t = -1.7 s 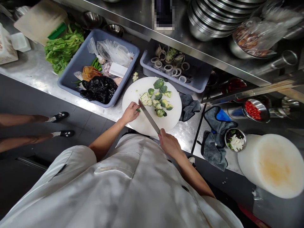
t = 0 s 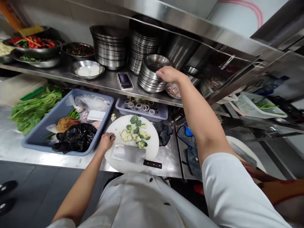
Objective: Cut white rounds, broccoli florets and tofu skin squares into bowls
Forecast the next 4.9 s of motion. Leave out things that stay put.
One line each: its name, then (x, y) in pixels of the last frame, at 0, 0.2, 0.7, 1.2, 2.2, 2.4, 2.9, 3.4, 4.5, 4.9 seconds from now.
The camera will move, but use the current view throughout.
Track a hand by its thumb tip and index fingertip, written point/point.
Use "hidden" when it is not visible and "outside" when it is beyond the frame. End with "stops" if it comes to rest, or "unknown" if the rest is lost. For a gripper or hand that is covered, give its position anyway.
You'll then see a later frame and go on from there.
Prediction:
cleaver with black handle: (134, 156) (134, 156) (134, 156) (134, 158) (134, 161) (131, 159) (142, 145) (138, 155) (140, 167) (137, 157)
small steel bowl: hidden (158, 65) (157, 90) (109, 145) (117, 122) stops
broccoli floret: (112, 137) (113, 136) (112, 139) (115, 140) (121, 122) stops
broccoli floret: hidden hidden hidden hidden (134, 123) (135, 123) (126, 142) (124, 149) (117, 121) (117, 121)
broccoli floret: hidden hidden hidden hidden hidden hidden hidden hidden (136, 145) (124, 140)
left hand: (114, 137)/(115, 136) (114, 137)/(116, 136) (113, 142)/(113, 138) (114, 142)/(114, 137) (133, 127)/(133, 125) (132, 128)/(133, 125) (123, 147)/(125, 142) (123, 152)/(124, 148) (136, 145)/(137, 141) (125, 140)/(126, 136)

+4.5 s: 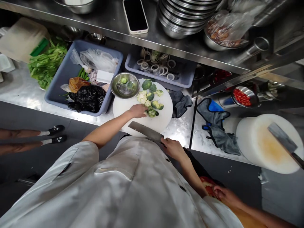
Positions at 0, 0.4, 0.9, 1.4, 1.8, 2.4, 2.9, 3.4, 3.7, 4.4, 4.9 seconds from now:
cleaver with black handle: (148, 132) (145, 124) (146, 122) (140, 116) (150, 131) (149, 125) (146, 124) (139, 117) (149, 119) (145, 120) (145, 121)
broccoli floret: (145, 112) (132, 106) (132, 116) (134, 114) (128, 103) (120, 84) stops
broccoli floret: hidden hidden hidden hidden hidden (144, 106) (132, 117) (133, 116) (133, 113) (135, 114) (135, 116)
left hand: (145, 113)/(147, 109) (132, 106)/(135, 102) (134, 117)/(135, 114) (134, 117)/(136, 114) (136, 94)/(137, 90) (140, 109)/(148, 105) (133, 119)/(134, 116) (135, 118)/(135, 115) (135, 117)/(133, 113) (135, 117)/(136, 114) (136, 117)/(136, 116)
right hand: (162, 145)/(161, 142) (156, 136)/(156, 137) (155, 137)/(156, 137) (148, 130)/(149, 130) (163, 141)/(163, 141) (157, 137)/(157, 138) (156, 139)/(156, 140) (149, 131)/(149, 132) (156, 132)/(157, 134) (153, 135)/(154, 135) (152, 134)/(153, 135)

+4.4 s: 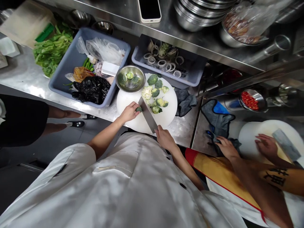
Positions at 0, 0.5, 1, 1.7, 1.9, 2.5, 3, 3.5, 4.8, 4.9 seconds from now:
cleaver with black handle: (149, 116) (148, 116) (147, 116) (144, 127) (144, 126) (155, 122) (147, 117) (156, 114) (151, 113) (149, 114)
broccoli floret: (139, 109) (138, 111) (139, 112) (126, 84) stops
broccoli floret: hidden hidden hidden hidden (159, 88) (138, 111) (137, 109) (140, 107) (142, 111) (141, 111)
left hand: (139, 111)/(140, 109) (139, 112)/(140, 110) (136, 115)/(138, 114) (153, 93)/(157, 88) (158, 97)/(161, 91) (138, 114)/(138, 108) (136, 113)/(135, 109) (141, 108)/(140, 104) (139, 111)/(142, 110) (137, 112)/(141, 111)
right hand: (156, 131)/(156, 131) (155, 130)/(155, 131) (154, 131)/(154, 132) (158, 141)/(158, 140) (156, 139)/(156, 138) (162, 138)/(161, 140) (153, 132)/(153, 133) (162, 129)/(162, 130) (156, 128)/(156, 130) (155, 128)/(155, 130)

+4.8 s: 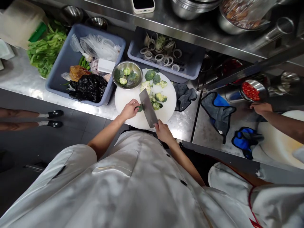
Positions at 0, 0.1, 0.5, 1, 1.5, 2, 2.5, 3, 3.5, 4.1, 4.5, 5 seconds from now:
cleaver with black handle: (149, 110) (147, 110) (149, 108) (150, 109) (145, 110) (148, 110) (146, 125) (152, 115) (151, 115) (149, 113) (144, 108) (145, 107)
broccoli floret: (140, 108) (139, 108) (140, 109) (140, 109) (138, 108) (137, 109) (134, 76) stops
broccoli floret: (161, 98) (161, 98) (161, 98) (161, 98) (161, 98) (161, 98) (161, 98) (150, 95) (135, 107) (136, 106) stops
left hand: (137, 108)/(140, 107) (135, 109)/(140, 108) (137, 110)/(140, 107) (139, 110)/(140, 108) (136, 111)/(138, 109) (139, 113)/(138, 108) (147, 86)/(148, 81) (149, 99)/(152, 92) (137, 109)/(136, 104) (137, 107)/(135, 104) (138, 108)/(136, 105) (139, 105)/(134, 103)
right hand: (155, 124)/(155, 126) (154, 124)/(154, 126) (156, 122)/(156, 124) (155, 124)/(155, 125) (153, 124)/(153, 126) (155, 124)/(154, 127) (162, 137)/(162, 137) (159, 126)/(159, 128) (160, 131)/(160, 133) (158, 130)/(158, 132) (153, 124)/(153, 126) (153, 119)/(152, 121)

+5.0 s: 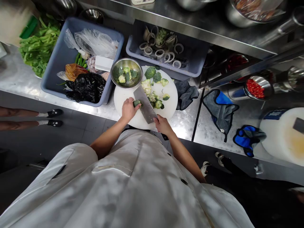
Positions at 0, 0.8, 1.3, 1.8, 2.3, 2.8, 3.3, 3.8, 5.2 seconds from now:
cleaver with black handle: (146, 106) (150, 107) (151, 107) (150, 109) (147, 109) (149, 107) (148, 108) (145, 108) (138, 109)
broccoli floret: (137, 103) (140, 106) (140, 108) (140, 108) (140, 108) (140, 108) (138, 108) (138, 109) (122, 79)
left hand: (139, 105)/(135, 102) (139, 108)/(142, 105) (136, 109)/(140, 107) (139, 110)/(140, 107) (137, 110)/(140, 107) (138, 110)/(139, 106) (135, 112)/(137, 109) (138, 112)/(136, 110) (130, 119)/(136, 118)

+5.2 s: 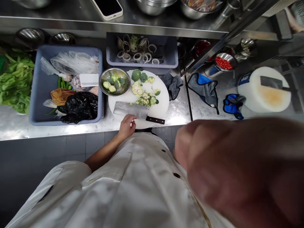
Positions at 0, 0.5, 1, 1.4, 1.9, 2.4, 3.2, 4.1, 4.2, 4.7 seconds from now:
cleaver with black handle: (136, 112) (136, 112) (136, 112) (137, 114) (143, 114) (149, 111) (146, 112) (146, 108) stops
broccoli floret: (136, 75) (136, 75) (136, 75) (139, 75) (145, 74) (135, 112) (136, 112) (136, 109) stops
left hand: (133, 123)/(138, 119) (141, 119)/(146, 116) (147, 116)/(152, 114) (142, 83)/(143, 77) (146, 80)/(146, 70) (136, 117)/(136, 110) (137, 115)/(136, 110) (134, 111)/(138, 107) stops

